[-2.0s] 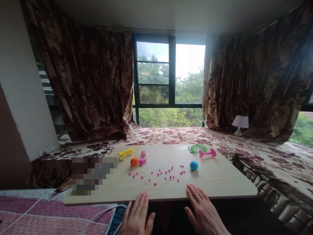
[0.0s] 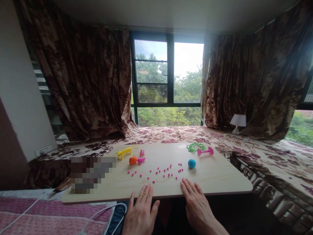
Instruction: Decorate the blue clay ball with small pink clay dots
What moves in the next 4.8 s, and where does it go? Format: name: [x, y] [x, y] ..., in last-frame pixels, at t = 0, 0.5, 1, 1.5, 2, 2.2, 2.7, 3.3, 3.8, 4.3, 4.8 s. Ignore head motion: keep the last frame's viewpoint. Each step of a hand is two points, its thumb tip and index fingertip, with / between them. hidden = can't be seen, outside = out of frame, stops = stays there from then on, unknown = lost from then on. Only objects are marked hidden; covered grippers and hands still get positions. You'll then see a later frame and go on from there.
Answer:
blue clay ball: [192, 164] [192, 164] [192, 164] [192, 164] [192, 164] [192, 164] [192, 164] [192, 164] [190, 162] [158, 198] [155, 200]
left hand: [156, 204]/[153, 187] [155, 203]/[151, 186] [155, 210]/[151, 190] [155, 209]/[151, 191] [149, 208]/[144, 190] [157, 200]/[153, 185] [144, 197]/[146, 196] [150, 165]/[151, 167] [151, 179]/[153, 174] [158, 197]/[157, 190] [157, 200]/[152, 187]
right hand: [192, 204]/[181, 183] [191, 208]/[181, 186] [195, 208]/[183, 187] [196, 209]/[183, 188] [200, 210]/[188, 188] [193, 204]/[181, 183] [199, 194]/[191, 192] [171, 163]/[172, 162] [188, 164]/[186, 157] [177, 176]/[173, 175] [174, 180]/[172, 180]

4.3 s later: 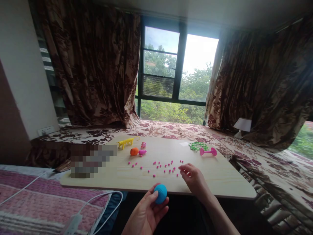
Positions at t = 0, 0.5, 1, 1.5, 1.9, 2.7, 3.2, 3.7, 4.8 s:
blue clay ball: [160, 193] [158, 195] [165, 202] [167, 203] [167, 203] [169, 206] [162, 200] [160, 199] [164, 204]
small pink clay dot: [177, 176] [175, 178] [172, 194] [172, 195] [169, 195] [170, 200] [162, 193] [161, 194] [164, 202]
small pink clay dot: [181, 168] [181, 168] [181, 168] [181, 168] [181, 168] [181, 168] [181, 168] [177, 165] [172, 198]
left hand: [160, 192]/[158, 184] [160, 196]/[154, 181] [166, 208]/[161, 189] [166, 206]/[164, 192] [166, 203]/[168, 193] [166, 206]/[168, 194] [159, 202]/[158, 187] [162, 204]/[158, 186] [167, 212]/[160, 190]
right hand: [181, 173]/[176, 172] [177, 177]/[175, 177] [178, 200]/[172, 195] [185, 206]/[174, 191] [182, 206]/[171, 193] [187, 203]/[174, 196] [186, 167]/[182, 168] [178, 165]/[176, 169] [176, 205]/[171, 202]

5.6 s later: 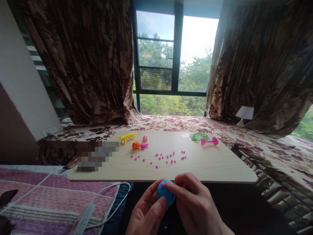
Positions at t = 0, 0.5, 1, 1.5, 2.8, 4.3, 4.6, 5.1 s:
blue clay ball: [166, 193] [166, 193] [155, 187] [154, 187] [162, 195] [156, 190] [157, 190] [159, 191]
small pink clay dot: [163, 185] [163, 187] [151, 185] [150, 186] [158, 188] [149, 188] [151, 187] [152, 186]
small pink clay dot: [167, 185] [167, 187] [156, 180] [153, 181] [160, 184] [152, 185] [154, 184] [155, 182]
small pink clay dot: [175, 162] [175, 162] [175, 162] [174, 163] [162, 191] [153, 192] [154, 192] [155, 189]
small pink clay dot: [172, 163] [172, 163] [172, 163] [172, 163] [172, 163] [163, 185] [162, 186] [162, 183]
left hand: [163, 196]/[164, 182] [161, 195]/[164, 180] [158, 190]/[150, 177] [157, 190]/[151, 177] [164, 197]/[162, 179] [158, 192]/[154, 176] stops
right hand: [177, 198]/[165, 187] [178, 197]/[165, 189] [183, 162]/[179, 161] [177, 163]/[177, 165] [179, 198]/[164, 190] [166, 191]/[164, 192] [165, 189]/[161, 189] [172, 194]/[158, 182]

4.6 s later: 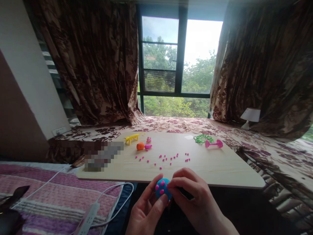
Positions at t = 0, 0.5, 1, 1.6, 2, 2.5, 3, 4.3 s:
blue clay ball: [163, 190] [165, 192] [166, 191] [164, 188] [163, 188] [168, 195] [168, 195] [163, 195]
small pink clay dot: [162, 183] [163, 182] [164, 181] [159, 181] [158, 181] [166, 189] [166, 187] [160, 187]
small pink clay dot: [168, 186] [168, 183] [168, 185] [162, 183] [161, 183] [169, 195] [169, 193] [161, 194]
small pink clay dot: hidden hidden hidden hidden [184, 159] [172, 184] [171, 185] [166, 188]
left hand: [166, 193]/[162, 176] [165, 192]/[161, 178] [165, 191]/[163, 177] [162, 187]/[159, 178] [161, 188]/[159, 177] [169, 201]/[166, 180] [169, 199]/[167, 182] [161, 198]/[160, 182]
right hand: [172, 189]/[167, 190] [178, 195]/[165, 182] [181, 196]/[168, 185] [190, 158]/[187, 157] [186, 158]/[184, 160] [176, 188]/[172, 189] [185, 197]/[170, 184] [193, 170]/[185, 163]

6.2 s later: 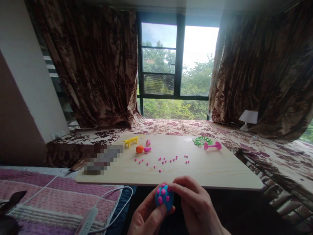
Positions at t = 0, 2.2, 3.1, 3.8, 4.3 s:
blue clay ball: [164, 197] hidden [161, 193] [154, 191] [159, 194]
small pink clay dot: [169, 190] hidden [165, 196] hidden hidden
small pink clay dot: [160, 171] [167, 188] [164, 187] hidden hidden
small pink clay dot: [186, 163] [186, 163] [186, 163] [185, 161] [167, 186]
right hand: [182, 199]/[167, 186] [176, 200]/[165, 189] [186, 186]/[176, 176] [187, 160]/[186, 163] [170, 190]/[168, 190]

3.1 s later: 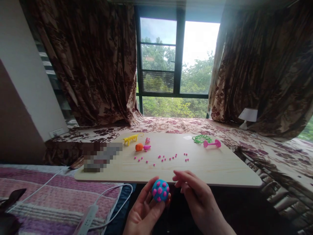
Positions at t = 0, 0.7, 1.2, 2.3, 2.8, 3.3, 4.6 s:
blue clay ball: [160, 191] [153, 190] [159, 192] [159, 191] [160, 194] [163, 196] [161, 191]
small pink clay dot: [186, 161] [185, 159] [167, 184] [163, 190] [164, 196] [164, 202] [160, 195]
small pink clay dot: [188, 160] [188, 160] [188, 160] [188, 160] [189, 160] [173, 190] [165, 189]
left hand: [163, 199]/[157, 179] [158, 195]/[150, 181] [162, 197]/[156, 183] [159, 195]/[156, 182] [163, 200]/[157, 182] [167, 204]/[161, 183] [164, 196]/[156, 179]
right hand: [186, 184]/[175, 175] [186, 158]/[186, 161] [170, 188]/[167, 188] [184, 184]/[174, 175] [189, 160]/[188, 162] [177, 196]/[174, 196] [188, 153]/[188, 152]

